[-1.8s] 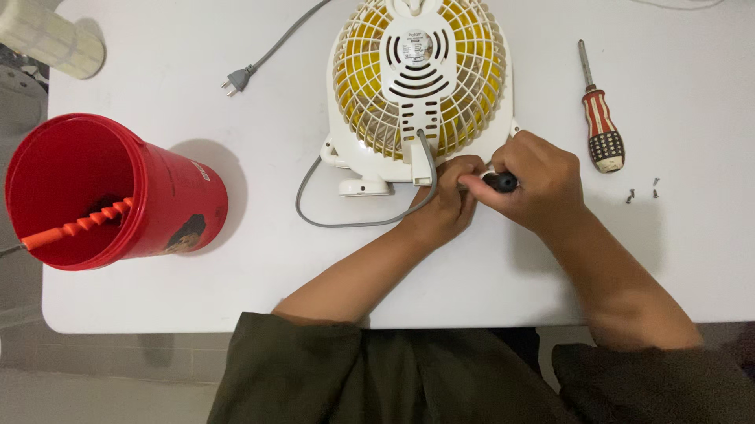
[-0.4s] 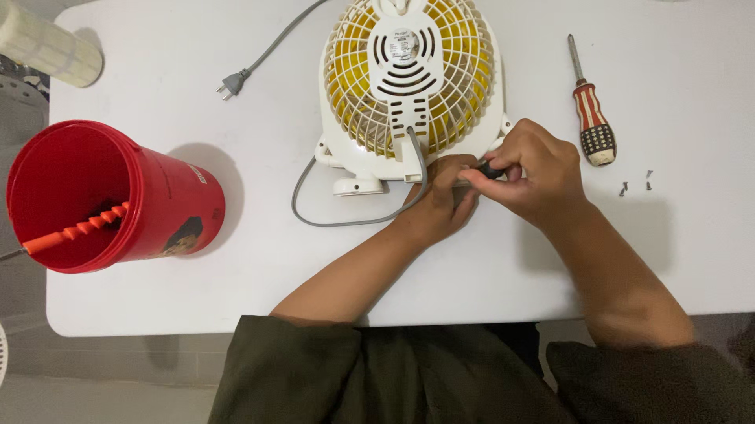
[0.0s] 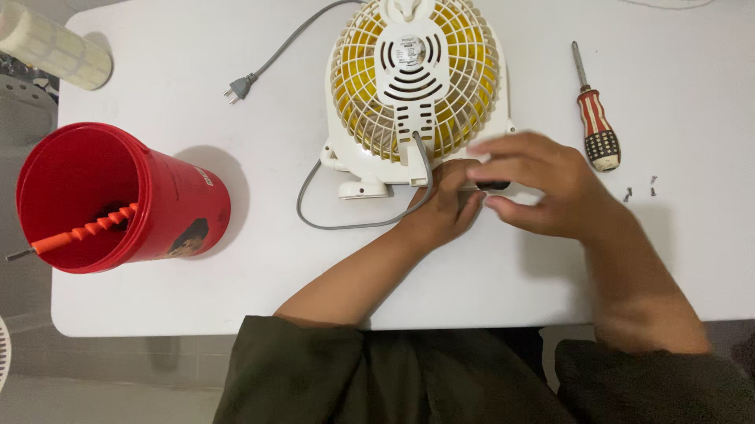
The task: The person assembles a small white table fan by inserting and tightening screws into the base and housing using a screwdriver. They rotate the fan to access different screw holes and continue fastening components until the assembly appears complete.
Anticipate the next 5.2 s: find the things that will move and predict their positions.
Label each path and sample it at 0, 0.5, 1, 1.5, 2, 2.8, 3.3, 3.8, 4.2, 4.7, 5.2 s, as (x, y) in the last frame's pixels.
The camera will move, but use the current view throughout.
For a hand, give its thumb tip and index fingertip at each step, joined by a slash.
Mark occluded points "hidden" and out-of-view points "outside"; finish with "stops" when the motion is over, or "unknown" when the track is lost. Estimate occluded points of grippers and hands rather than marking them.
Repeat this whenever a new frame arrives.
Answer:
small white table fan with yellow blades: (416, 87) (419, 88) (414, 87) (417, 85) (414, 91) (414, 91) (428, 83) (438, 86) (441, 88) (439, 84) (437, 81)
black and yellow screwdriver: (490, 184) (493, 179) (499, 173) (522, 164) (498, 169) (617, 91) (373, 179) (354, 174) (342, 177) (326, 179) (345, 179)
left hand: (482, 196)/(468, 168) (483, 196)/(473, 171) (481, 194)/(472, 164) (489, 204)/(487, 176) (475, 190)/(477, 208) (510, 335)/(526, 323) (353, 208)/(344, 183) (352, 200)/(345, 186) stops
right hand: (484, 202)/(478, 175) (481, 194)/(498, 168) (472, 180)/(508, 166) (535, 143)/(565, 125) (513, 139)/(519, 124) (670, 74)/(647, 82) (384, 185)/(382, 161) (361, 182)/(358, 164) (346, 188)/(338, 174) (333, 195)/(319, 190) (338, 194)/(361, 178)

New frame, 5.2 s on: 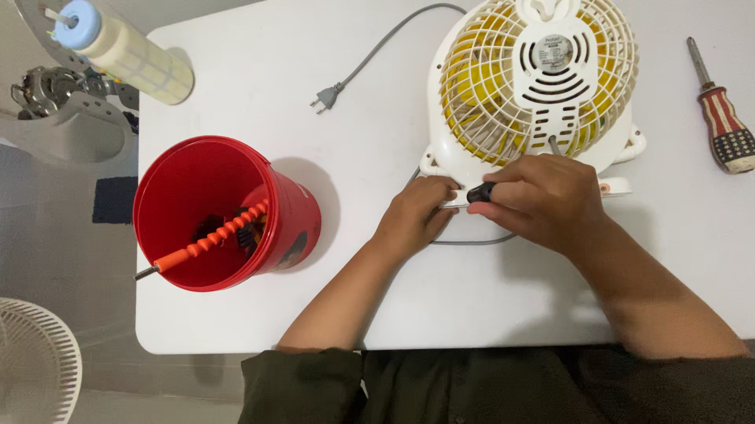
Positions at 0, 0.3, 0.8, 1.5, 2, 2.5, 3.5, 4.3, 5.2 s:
left hand: (453, 212)/(450, 198) (454, 212)/(451, 196) (458, 214)/(450, 195) (470, 205)/(471, 184) (470, 204)/(472, 185) (477, 211)/(465, 185) (473, 210)/(465, 188) stops
right hand: (466, 210)/(500, 194) (489, 199)/(496, 196) (466, 214)/(486, 189) (466, 209)/(457, 187) (468, 221)/(469, 179) (456, 216)/(487, 187) (460, 219)/(476, 187) (472, 224)/(472, 198) (476, 215)/(480, 199)

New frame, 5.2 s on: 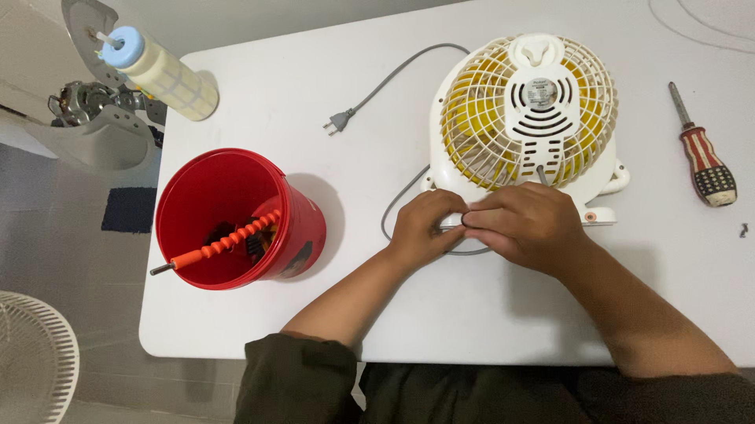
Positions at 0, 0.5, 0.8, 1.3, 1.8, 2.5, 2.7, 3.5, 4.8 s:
right hand: (465, 232)/(469, 217) (467, 230)/(482, 217) (477, 232)/(480, 221) (471, 228)/(482, 219) (471, 227)/(479, 216) (481, 233)/(493, 210) (475, 232)/(470, 219) (481, 239)/(464, 222) (469, 222)/(460, 216)

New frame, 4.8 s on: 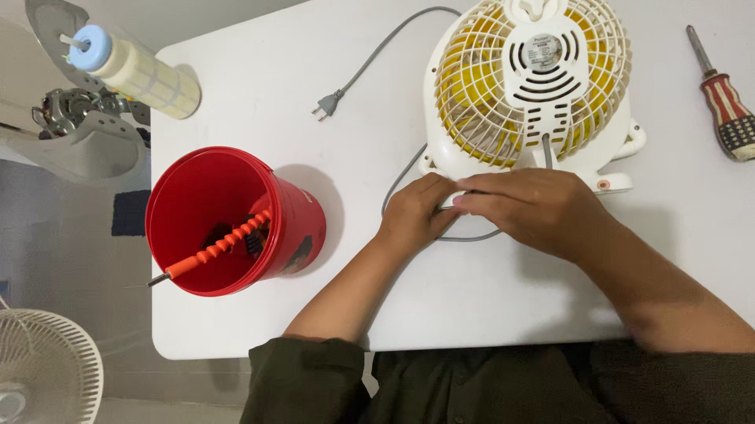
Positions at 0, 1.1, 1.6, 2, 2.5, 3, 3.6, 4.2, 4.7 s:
right hand: (471, 204)/(461, 200) (475, 207)/(466, 193) (464, 217)/(470, 192) (475, 215)/(459, 207) (475, 219)/(463, 203) (473, 216)/(467, 199) (466, 220)/(465, 199) (465, 221)/(471, 187) (472, 218)/(472, 191)

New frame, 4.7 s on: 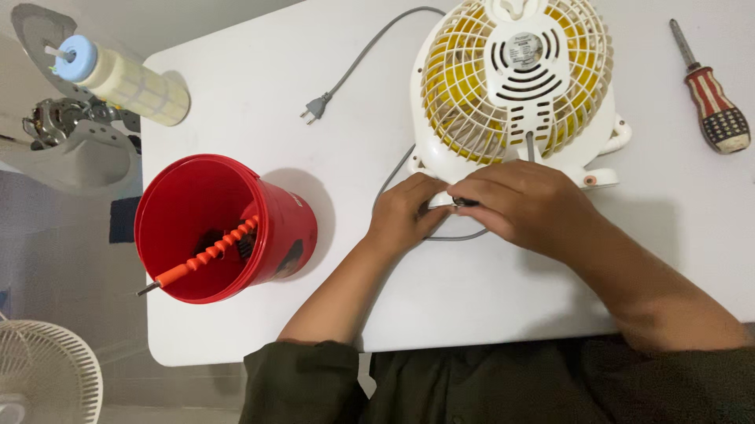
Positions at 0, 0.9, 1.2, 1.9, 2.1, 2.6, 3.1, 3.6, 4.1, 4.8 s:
right hand: (459, 216)/(458, 190) (453, 216)/(470, 192) (447, 226)/(458, 181) (465, 226)/(446, 210) (454, 224)/(465, 191) (455, 221)/(474, 192) (450, 218)/(464, 193) (450, 218)/(464, 193) (455, 223)/(455, 199) (453, 216)/(465, 187)

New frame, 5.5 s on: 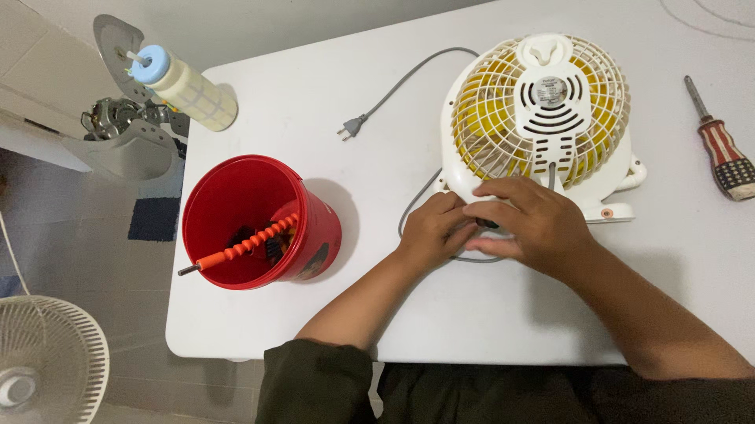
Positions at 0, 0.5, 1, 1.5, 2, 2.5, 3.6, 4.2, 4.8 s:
black and yellow screwdriver: (486, 223) (489, 219) (489, 225) (506, 227) (525, 230) (547, 233) (673, 233) (693, 237) (693, 237)
left hand: (477, 226)/(478, 216) (475, 231)/(475, 214) (475, 233)/(475, 212) (474, 229)/(474, 206) (477, 232)/(471, 217) (493, 252)/(484, 215) (520, 289)/(510, 289) (569, 51)/(574, 11) (559, 100)/(548, 39)
right hand: (476, 243)/(478, 212) (467, 228)/(493, 209) (485, 243)/(494, 221) (460, 201)/(499, 215) (476, 218)/(516, 219) (561, 221)/(591, 224) (696, 253)/(710, 236) outside outside

